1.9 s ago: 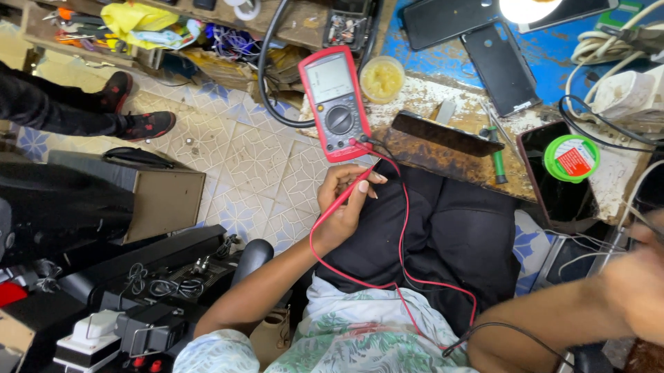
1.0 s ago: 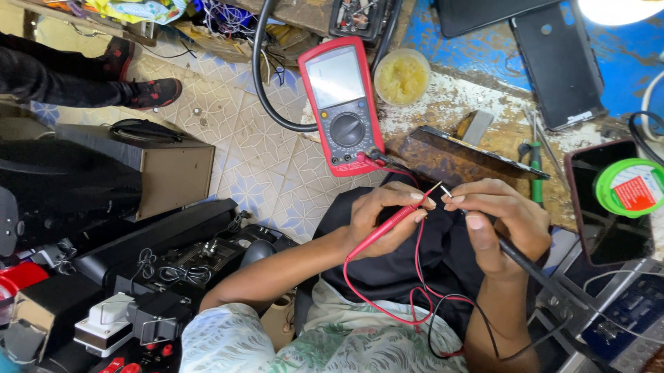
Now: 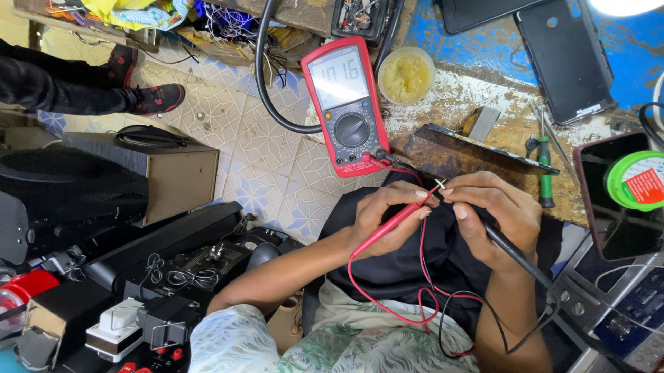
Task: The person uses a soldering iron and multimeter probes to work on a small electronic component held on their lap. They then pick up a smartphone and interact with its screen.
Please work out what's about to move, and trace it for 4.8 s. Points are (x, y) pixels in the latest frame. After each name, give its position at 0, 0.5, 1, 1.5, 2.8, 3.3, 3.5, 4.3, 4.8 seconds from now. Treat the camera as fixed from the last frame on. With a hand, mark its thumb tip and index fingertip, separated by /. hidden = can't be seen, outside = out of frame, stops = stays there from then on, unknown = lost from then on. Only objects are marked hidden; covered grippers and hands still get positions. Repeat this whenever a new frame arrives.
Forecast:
red multimeter probe: (390, 225) (403, 217) (409, 202) (442, 192) (423, 197) (422, 196) (421, 194) (420, 188) (419, 187)
black multimeter probe: (499, 238) (584, 235) outside (626, 187) (576, 189) (573, 193) stops
left hand: (427, 210)/(423, 196) (440, 207)/(440, 187) (454, 195)/(459, 178) (488, 177)/(493, 155) (471, 183)/(476, 165) (470, 182)/(475, 167) stops
right hand: (459, 205)/(449, 197) (544, 198)/(572, 193) (631, 202)/(634, 186) (554, 154)/(554, 150) (506, 164)/(509, 164) (500, 170)/(503, 170) stops

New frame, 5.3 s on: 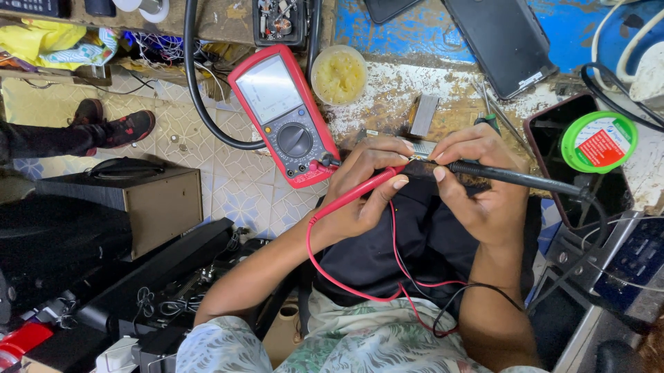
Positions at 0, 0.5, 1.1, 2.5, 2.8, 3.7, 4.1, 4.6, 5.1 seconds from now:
opened black smartphone: (420, 151) (420, 151) (420, 151) (420, 151) (420, 151) (420, 151) (420, 151) (420, 151) (425, 165)
left hand: (406, 178)/(406, 164) (408, 176)/(409, 162) (408, 177)/(409, 163) (407, 173)/(408, 162) (407, 173)/(408, 162) (407, 173)/(408, 161) (407, 172)/(407, 160) (403, 178)/(404, 165) (394, 191)/(400, 175)
right hand: (434, 162)/(438, 160) (435, 162)/(439, 160) (436, 162)/(438, 160) (436, 161)/(439, 160) (435, 162)/(438, 160) (433, 159)/(439, 158) (434, 158)/(439, 157) (442, 152)/(445, 147) (456, 156)/(447, 143)

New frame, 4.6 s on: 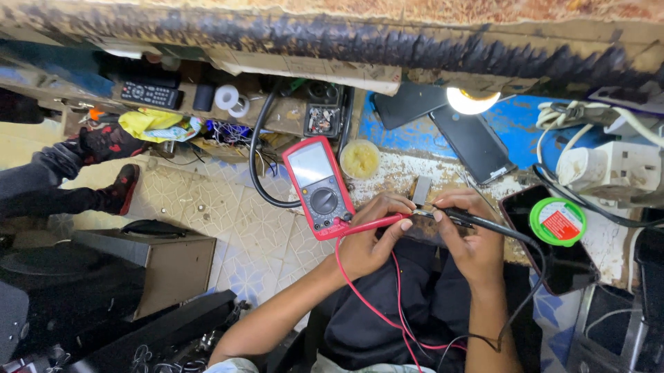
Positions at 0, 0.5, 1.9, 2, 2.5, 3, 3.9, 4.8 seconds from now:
red multimeter probe: (375, 224) (372, 226) (370, 231) (373, 226) (378, 214) (379, 209) (384, 211) (378, 209)
black multimeter probe: (481, 222) (480, 231) (453, 263) (448, 267) (430, 267) (432, 264) (471, 221) (443, 231)
opened black smartphone: (423, 211) (428, 215) (410, 210) (409, 212) (409, 216) (414, 210) (417, 217) (414, 222)
left hand: (410, 221)/(410, 213) (404, 227)/(408, 219) (392, 209)/(380, 186) (397, 208)/(381, 182) (406, 202)/(394, 178) (409, 197)/(399, 172) (411, 196)/(402, 172) (400, 200)/(393, 176)
right hand: (437, 208)/(439, 204) (447, 211)/(441, 203) (418, 221)/(429, 217) (415, 224)/(427, 219) (413, 229)/(415, 227) (418, 225)/(420, 227) (443, 196)/(454, 177) (415, 211)/(432, 191)

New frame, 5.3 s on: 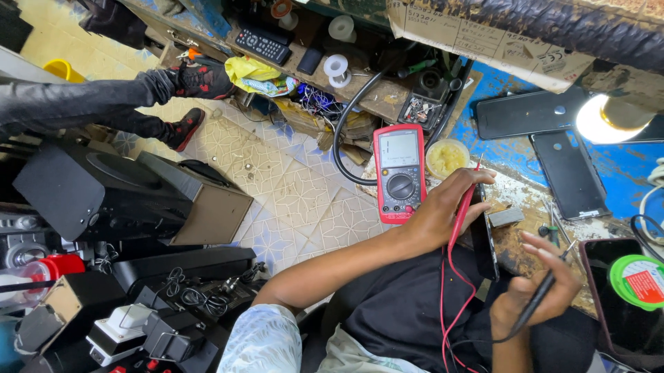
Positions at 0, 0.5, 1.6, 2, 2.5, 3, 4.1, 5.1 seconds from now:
red multimeter probe: (464, 209) (463, 206) (451, 207) (457, 210) (454, 211) (450, 194) (475, 211) (473, 208)
black multimeter probe: (538, 293) (490, 288) (489, 274) (498, 272) (576, 257) (575, 214) (585, 223) (579, 224)
opened black smartphone: (482, 230) (480, 227) (485, 213) (490, 212) (497, 211) stops
left hand: (490, 207)/(492, 182) (488, 206)/(492, 181) (487, 195)/(490, 172) (491, 212)/(497, 171) (484, 202)/(483, 178) (492, 204)/(496, 191) (512, 211)/(512, 203) (510, 211)/(505, 203)
right hand: (518, 278)/(542, 254) (485, 251)/(494, 252) (488, 232)/(482, 236) (486, 234)/(495, 233) (587, 276)/(578, 228) (551, 191)/(550, 178) (543, 205)/(529, 206) (534, 206)/(521, 206)

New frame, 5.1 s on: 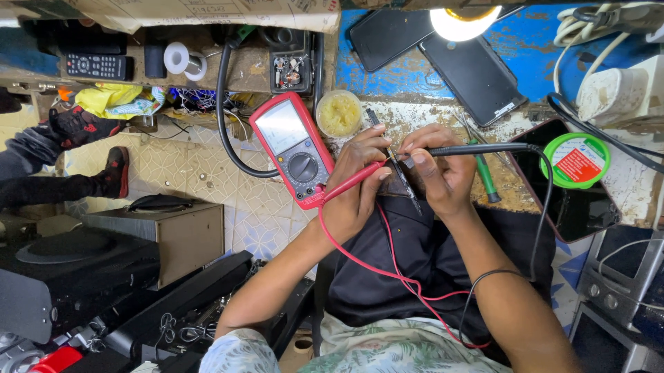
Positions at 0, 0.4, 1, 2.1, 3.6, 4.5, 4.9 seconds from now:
red multimeter probe: (353, 181) (355, 181) (358, 182) (342, 171) (339, 149) (352, 160) (353, 159)
black multimeter probe: (469, 149) (469, 150) (468, 152) (448, 188) (461, 157) stops
left hand: (388, 170)/(385, 159) (390, 170)/(386, 160) (391, 171)/(385, 160) (377, 163)/(377, 152) (373, 155)/(372, 152) (380, 159)/(376, 154) (380, 160)/(378, 155)
right hand: (418, 148)/(409, 150) (416, 150)/(409, 152) (416, 152)/(408, 152) (394, 195)/(389, 187) (414, 166)/(404, 160) (410, 152)/(404, 153) (408, 154)/(402, 154)

